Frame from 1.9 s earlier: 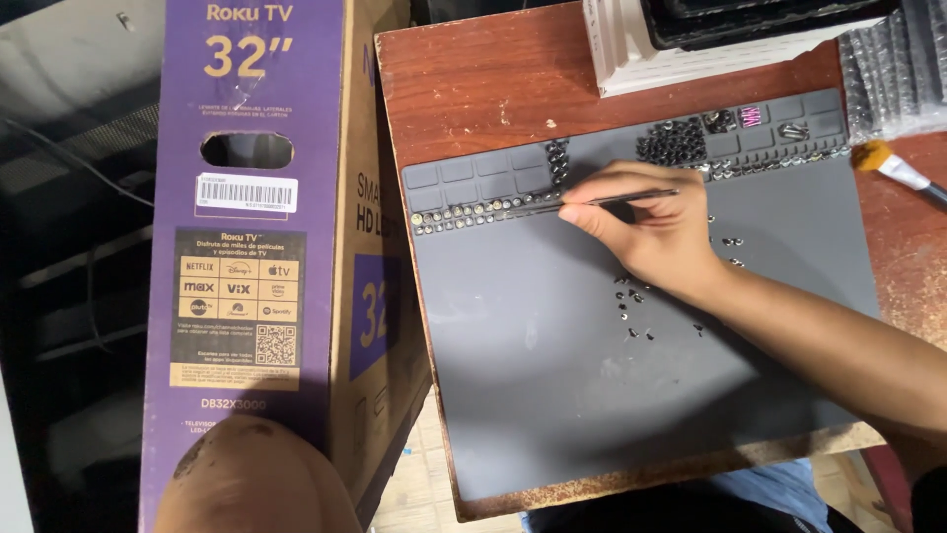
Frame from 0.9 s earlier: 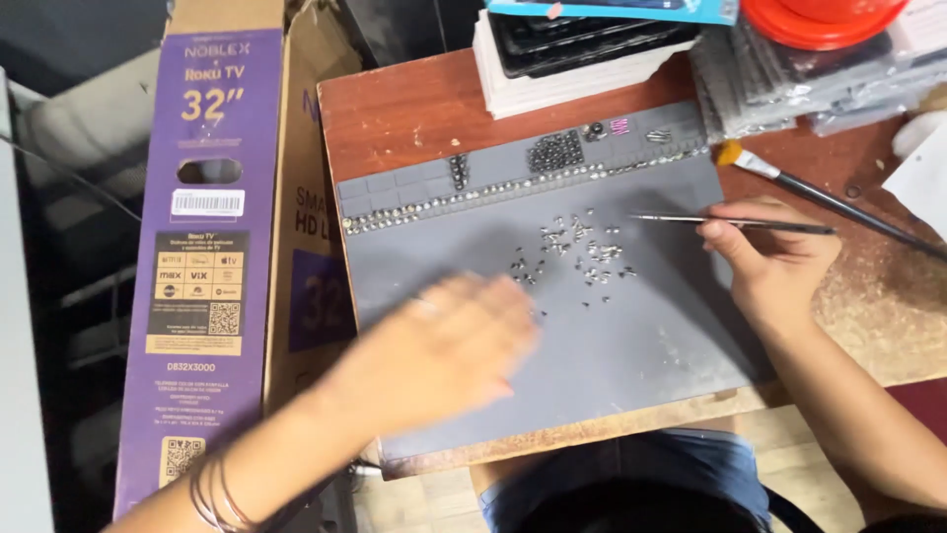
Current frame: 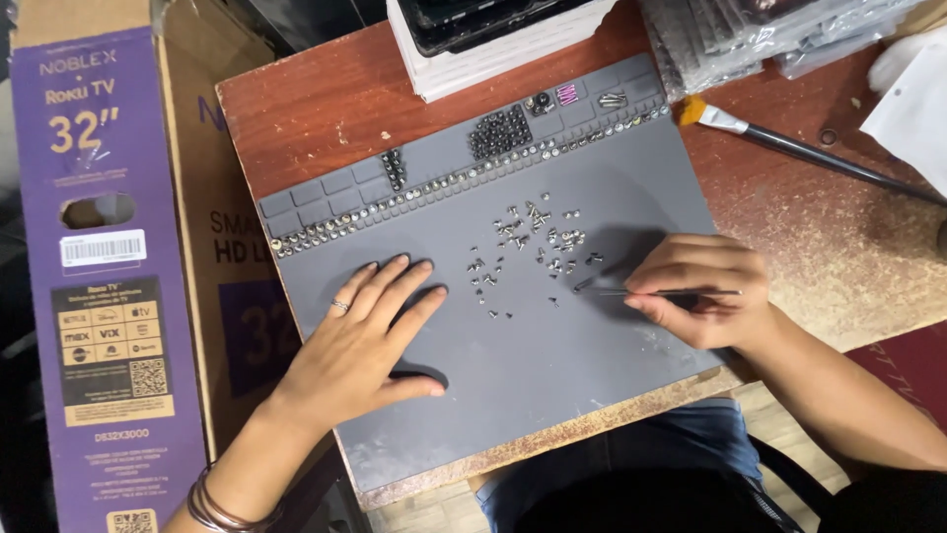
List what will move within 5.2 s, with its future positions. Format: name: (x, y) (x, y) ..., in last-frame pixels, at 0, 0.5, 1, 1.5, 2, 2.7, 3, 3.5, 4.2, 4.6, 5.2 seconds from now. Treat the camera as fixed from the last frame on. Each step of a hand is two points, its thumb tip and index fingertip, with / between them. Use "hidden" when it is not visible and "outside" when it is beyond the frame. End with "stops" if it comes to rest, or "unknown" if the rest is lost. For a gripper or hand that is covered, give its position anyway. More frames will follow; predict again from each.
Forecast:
metal tweezers: (658, 292) (669, 297) (666, 299) (424, 255) (353, 257) (452, 223) (654, 229) (668, 287) (677, 283) (672, 283) (454, 224)
tiny silver screw: (574, 290) (574, 290) (578, 291) (382, 249) (337, 251) hidden hidden hidden hidden hidden hidden
tiny silver screw: hidden hidden hidden hidden hidden hidden hidden hidden (582, 265) (586, 266) (380, 245)
left hand: (442, 393)/(444, 293) (449, 377)/(440, 287) (448, 382)/(438, 292) (430, 403)/(426, 310) (427, 409)/(424, 315) (429, 404)/(427, 310) (442, 386)/(435, 295) (453, 364)/(444, 295) (450, 362)/(442, 297) (428, 386)/(423, 313) (411, 411)/(402, 328)
right hand: (624, 292)/(628, 294) (636, 301)/(643, 293) (632, 302)/(639, 293) (400, 256)/(400, 257) (330, 262)/(334, 258) (418, 236)/(421, 220) (614, 238)/(623, 223) (631, 293)/(641, 278) (641, 287)/(652, 276) (636, 287)/(647, 277) (429, 236)/(436, 229)

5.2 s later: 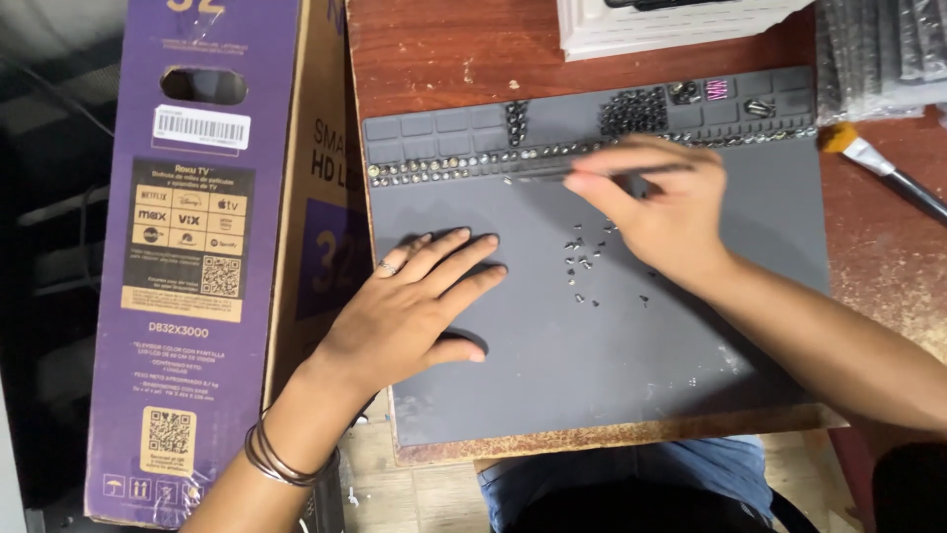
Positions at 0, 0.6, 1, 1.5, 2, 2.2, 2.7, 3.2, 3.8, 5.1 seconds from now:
metal tweezers: (604, 173) (548, 174) (569, 167) (769, 240) (763, 240) (768, 234) (764, 234) (758, 225) (570, 167) (752, 226)
tiny silver screw: (509, 179) (474, 178) hidden hidden hidden hidden hidden hidden hidden hidden
tiny silver screw: hidden hidden hidden hidden hidden hidden (679, 227) (669, 217) (492, 178) hidden
right hand: (572, 179)/(581, 174) (517, 174)/(525, 170) (534, 168)/(545, 163) (718, 243)/(730, 230) (712, 249)/(722, 236) (713, 244)/(723, 233) (711, 245)/(725, 229) (694, 229)/(708, 221) (537, 172)/(548, 169) (701, 228)/(712, 221)

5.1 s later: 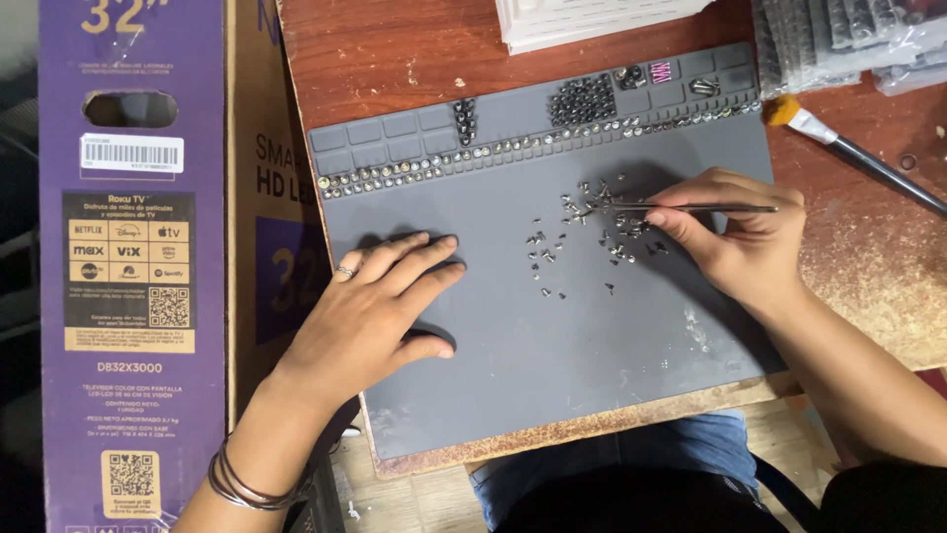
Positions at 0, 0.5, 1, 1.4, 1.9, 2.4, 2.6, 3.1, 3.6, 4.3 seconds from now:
metal tweezers: (694, 207) (698, 207) (602, 181) (599, 171) (664, 176) (655, 170) (659, 173) (653, 157) (667, 168) (677, 174)
right hand: (645, 214)/(655, 206) (651, 211)/(660, 205) (560, 185)/(570, 180) (555, 178)/(564, 171) (622, 191)/(630, 177) (636, 177)/(641, 172) (640, 182)/(644, 172) (632, 165)/(648, 188) (637, 173)/(649, 163) (639, 176)/(651, 171)

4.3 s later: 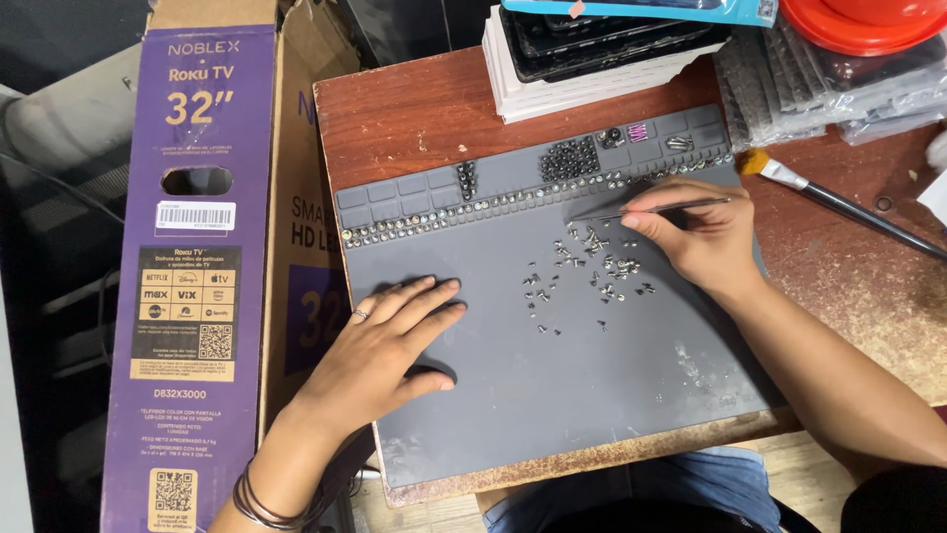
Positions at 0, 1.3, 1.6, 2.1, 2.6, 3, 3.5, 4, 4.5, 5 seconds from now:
metal tweezers: (654, 210) (555, 215) (511, 212) (505, 216) (611, 216) (659, 227) (664, 229) (657, 232) (535, 216) (521, 215)
tiny silver screw: hidden (475, 225) (444, 226) (441, 229) hidden hidden hidden hidden hidden hidden
tiny silver screw: hidden hidden hidden hidden hidden hidden hidden (587, 236) (466, 226) (455, 226)
right hand: (621, 213)/(631, 209) (530, 215)/(535, 214) (487, 215)/(492, 213) (483, 217)/(487, 215) (571, 228)/(579, 216) (618, 240)/(625, 229) (624, 237)/(633, 232) (617, 239)/(626, 233) (513, 221)/(520, 217) (496, 218)/(504, 216)

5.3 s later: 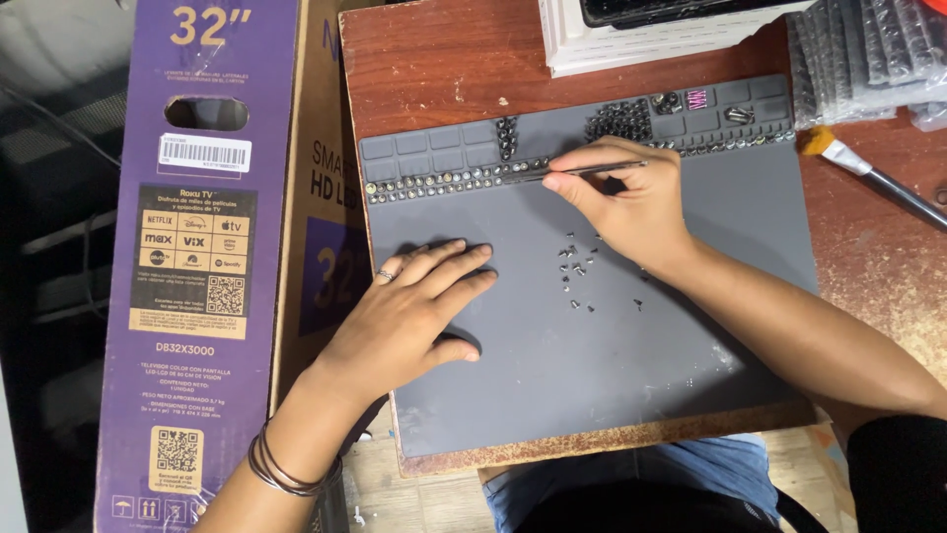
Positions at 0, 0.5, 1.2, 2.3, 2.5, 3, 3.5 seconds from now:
metal tweezers: (574, 172) (683, 207) (750, 184) (771, 184) (770, 185) (723, 168) (589, 158)
tiny silver screw: hidden hidden hidden (682, 207) (683, 208) (627, 181) (517, 173)
left hand: (475, 358)/(491, 277) (477, 354)/(494, 275) (474, 345)/(492, 268) (477, 337)/(492, 267) (477, 337)/(492, 267) (474, 343)/(488, 272) (463, 350)/(479, 276)
right hand: (547, 175)/(555, 171) (643, 217)/(656, 207) (703, 191)/(717, 181) (740, 202)/(746, 191) (738, 201)/(744, 191) (684, 179)/(697, 165) (554, 167)/(563, 162)

